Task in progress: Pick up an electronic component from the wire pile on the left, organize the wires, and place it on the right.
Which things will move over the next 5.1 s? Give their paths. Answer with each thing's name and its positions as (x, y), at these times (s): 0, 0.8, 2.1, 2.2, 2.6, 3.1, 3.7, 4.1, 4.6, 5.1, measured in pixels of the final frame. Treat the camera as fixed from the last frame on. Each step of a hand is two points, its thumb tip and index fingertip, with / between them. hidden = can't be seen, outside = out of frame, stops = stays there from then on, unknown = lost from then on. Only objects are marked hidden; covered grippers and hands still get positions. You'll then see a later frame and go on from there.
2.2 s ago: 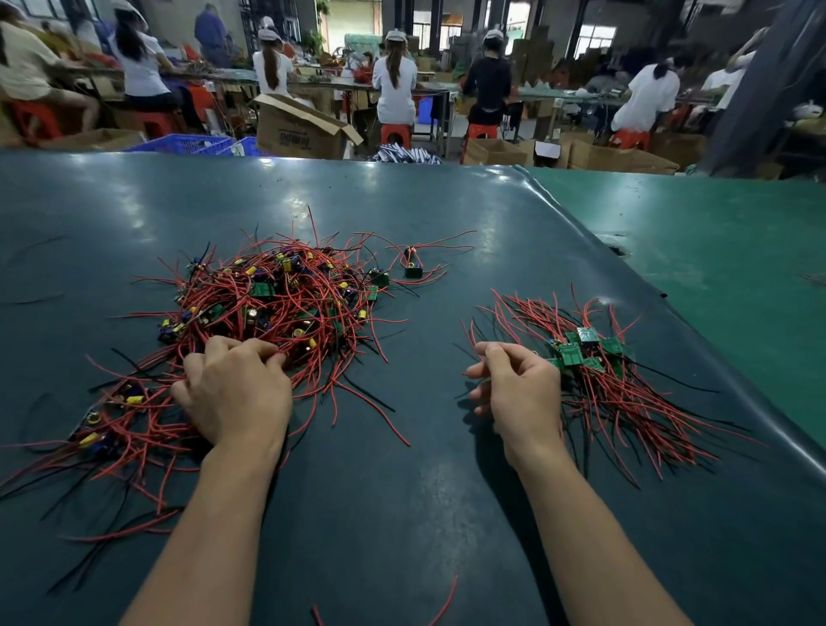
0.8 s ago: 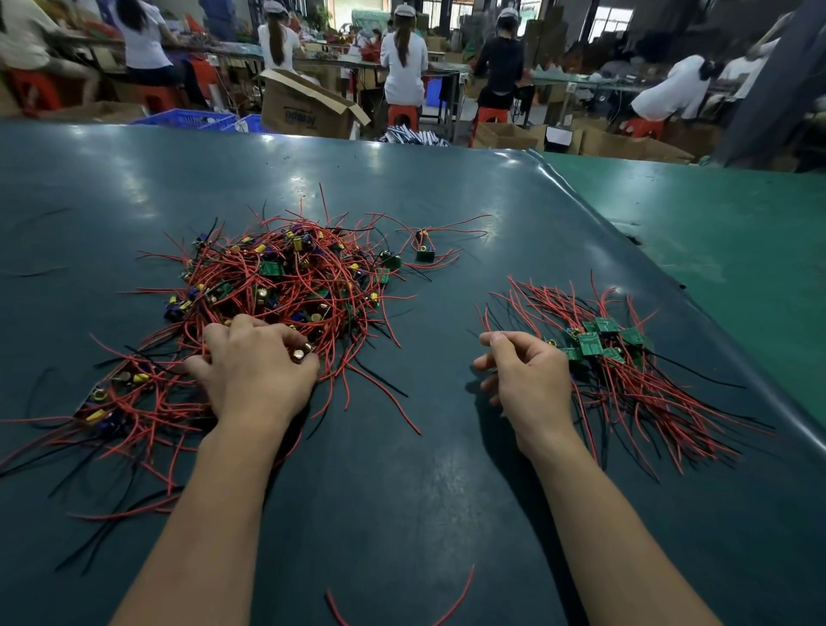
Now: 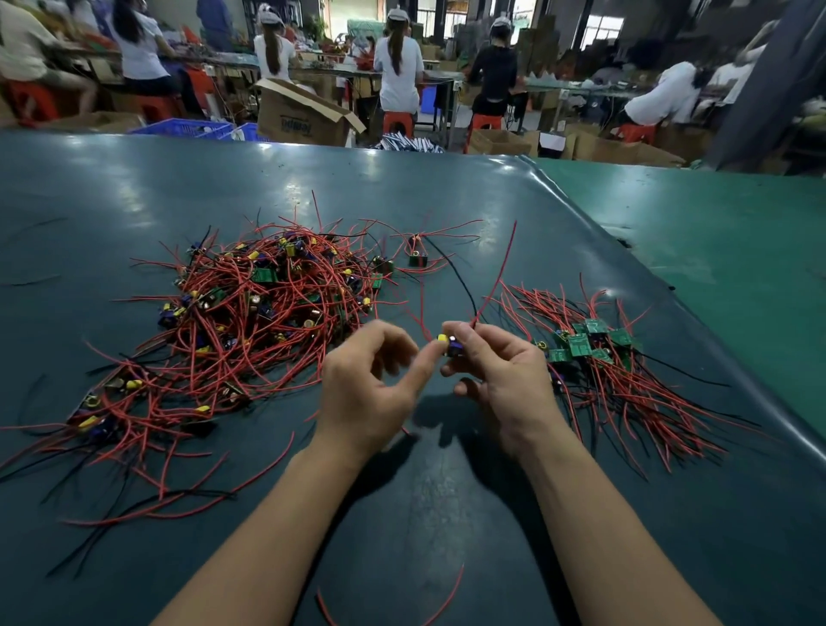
small green circuit board with red and black wires: (452, 345) (438, 344) (421, 341) (431, 346) (436, 361) (433, 367) (414, 351) (462, 313) (425, 343) (423, 346)
left hand: (443, 345)/(412, 355) (430, 337)/(425, 347) (415, 330)/(412, 349) (424, 334)/(421, 353) (439, 355)/(425, 371) (433, 360)/(418, 377) (422, 337)/(413, 347) (419, 330)/(405, 305) (438, 352)/(429, 329) (433, 352)/(420, 344)
right hand: (451, 333)/(442, 333) (446, 325)/(448, 334) (553, 312)/(526, 320) (490, 310)/(466, 338) (466, 323)/(465, 333) (539, 307)/(541, 307) (425, 358)/(421, 319) (469, 318)/(478, 295) (448, 322)/(447, 326) (477, 319)/(482, 337)

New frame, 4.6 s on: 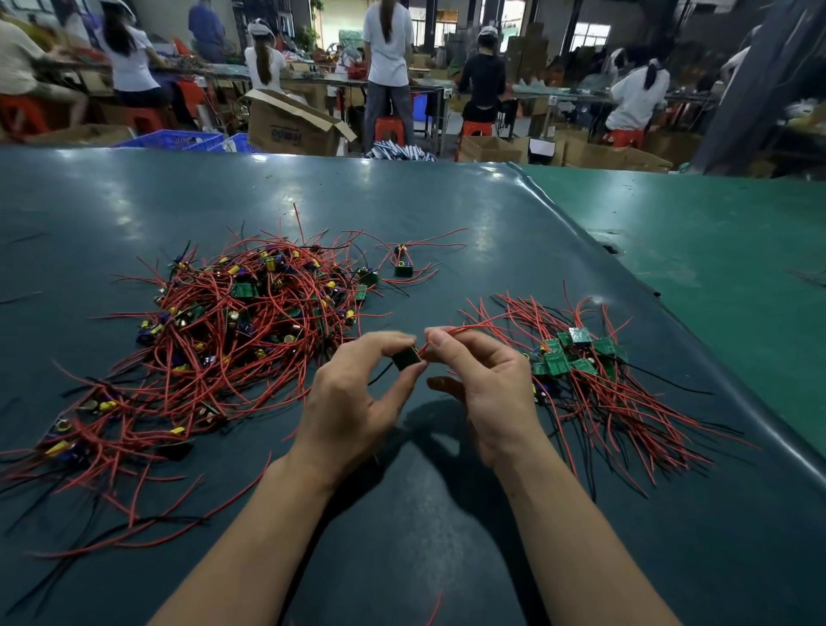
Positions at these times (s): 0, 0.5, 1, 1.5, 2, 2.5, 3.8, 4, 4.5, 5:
small green circuit board with red and black wires: (405, 358) (404, 361) (419, 382) (419, 379) (415, 366) (428, 377) (413, 356) (411, 356) (408, 351) (438, 347)
left hand: (419, 367)/(410, 343) (414, 367)/(401, 359) (428, 391)/(413, 377) (427, 390)/(415, 376) (426, 374)/(415, 359) (436, 385)/(425, 373) (421, 364)/(412, 345) (418, 360)/(409, 345) (400, 360)/(410, 331) (378, 343)/(379, 333)
right hand: (428, 337)/(426, 341) (459, 332)/(464, 350) (464, 326)/(467, 324) (487, 329)/(498, 320) (432, 341)/(415, 350) (518, 324)/(510, 335) (480, 319)/(470, 331) (530, 319)/(518, 324) (408, 350)/(400, 381) (453, 336)/(446, 390)

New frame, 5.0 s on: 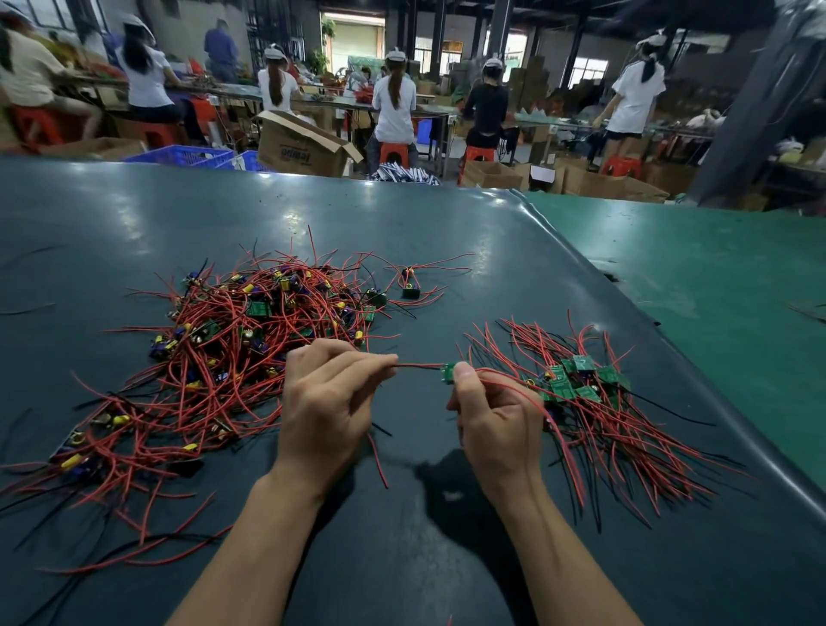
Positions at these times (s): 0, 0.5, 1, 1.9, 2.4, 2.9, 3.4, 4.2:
small green circuit board with red and black wires: (450, 373) (555, 378) (557, 389) stops
circuit board with yellow part and red and black wires: hidden hidden hidden (245, 356) (431, 436) (462, 409) (482, 399) (438, 405)
left hand: (389, 366)/(390, 356) (323, 366)/(318, 352) (294, 386)/(285, 381) (255, 352)/(239, 325) (426, 398)/(440, 370) (455, 414)/(414, 442) (375, 368)/(377, 401) (420, 397)/(413, 377)
right hand: (464, 362)/(455, 414) (572, 351)/(538, 363) (518, 350)/(483, 377) (518, 354)/(482, 383) (426, 367)/(386, 406) (440, 375)/(425, 392) (482, 373)/(444, 373) (433, 392)/(434, 385)

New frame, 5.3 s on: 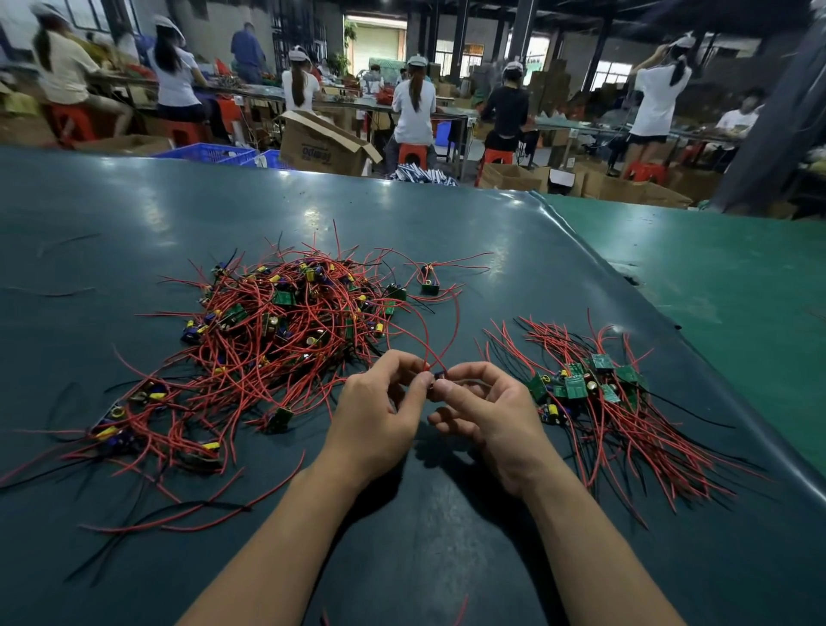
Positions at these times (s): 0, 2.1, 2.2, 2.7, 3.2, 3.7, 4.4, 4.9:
circuit board with yellow part and red and black wires: (435, 378) hidden (408, 389) (427, 372) (439, 367) (444, 370) (439, 371) (443, 378)
dark green circuit board with red wires: (277, 421) (287, 352) (340, 308) (432, 287) stops
right hand: (435, 388)/(445, 377) (285, 361)/(276, 328) (333, 317)/(327, 277) (431, 374)/(429, 353) (455, 360)/(467, 351) (452, 361)/(449, 359) (470, 348)/(464, 361) (505, 347)/(524, 323)

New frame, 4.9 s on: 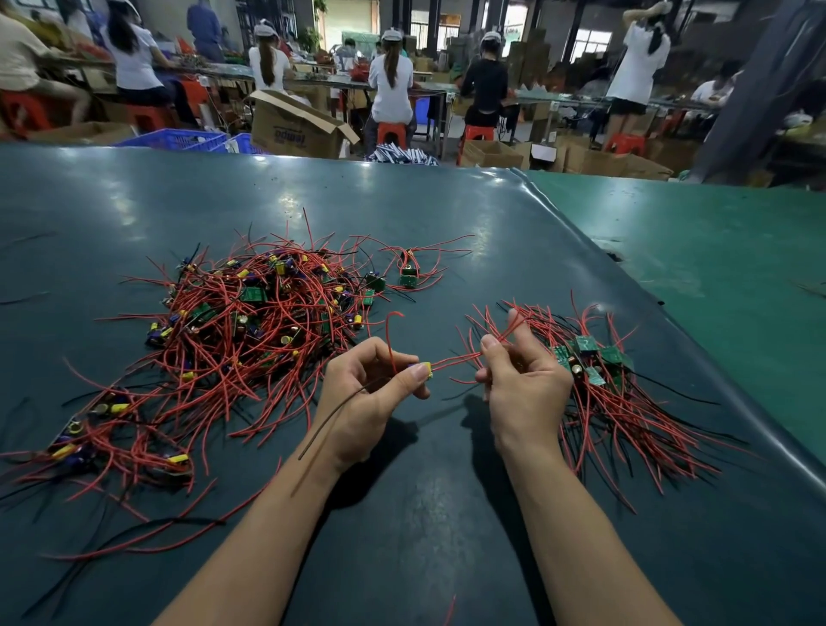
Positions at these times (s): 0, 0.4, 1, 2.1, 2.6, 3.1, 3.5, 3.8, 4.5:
circuit board with yellow part and red and black wires: (423, 370) (425, 372) (411, 357) (386, 338) (396, 377) (421, 390) (409, 388) (420, 391) (428, 407)
left hand: (423, 372)/(414, 373) (423, 373)/(414, 374) (411, 356)/(402, 357) (396, 349)/(386, 331) (418, 349)/(421, 347) (433, 366)/(445, 383) (423, 357)/(433, 379) (430, 368)/(438, 384) (444, 382)/(446, 409)
right hand: (486, 334)/(505, 308) (512, 335)/(517, 329) (495, 319)/(482, 328) (503, 334)/(496, 347) (447, 332)/(421, 341) (431, 357)/(434, 364) (443, 342)/(451, 354) (427, 358)/(421, 360) (478, 340)/(474, 332)

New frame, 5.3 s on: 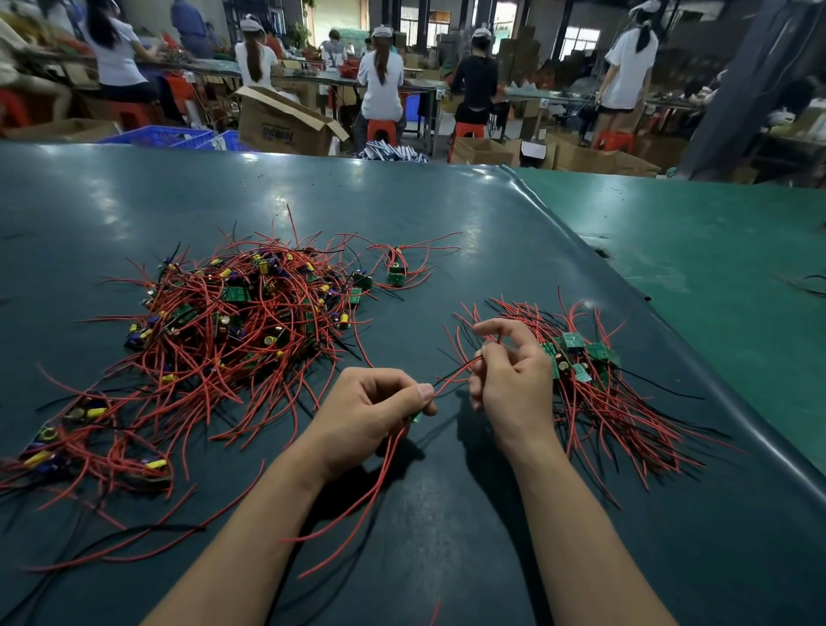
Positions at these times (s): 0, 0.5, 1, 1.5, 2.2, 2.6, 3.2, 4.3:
circuit board with yellow part and red and black wires: (413, 413) (408, 398) (414, 408) (410, 407) (404, 405) (402, 386) (510, 328) (543, 371)
left hand: (433, 388)/(431, 414) (418, 372)/(422, 397) (426, 383)/(431, 409) (426, 380)/(429, 406) (428, 379)/(422, 405) (405, 356)/(427, 363) (388, 356)/(387, 369) (260, 368)/(249, 362)
right hand: (490, 349)/(476, 333) (425, 353)/(415, 366) (475, 338)/(464, 331) (484, 331)/(476, 332) (494, 327)/(490, 340) (399, 371)/(401, 399) (502, 306)/(500, 342) (444, 359)/(433, 370)

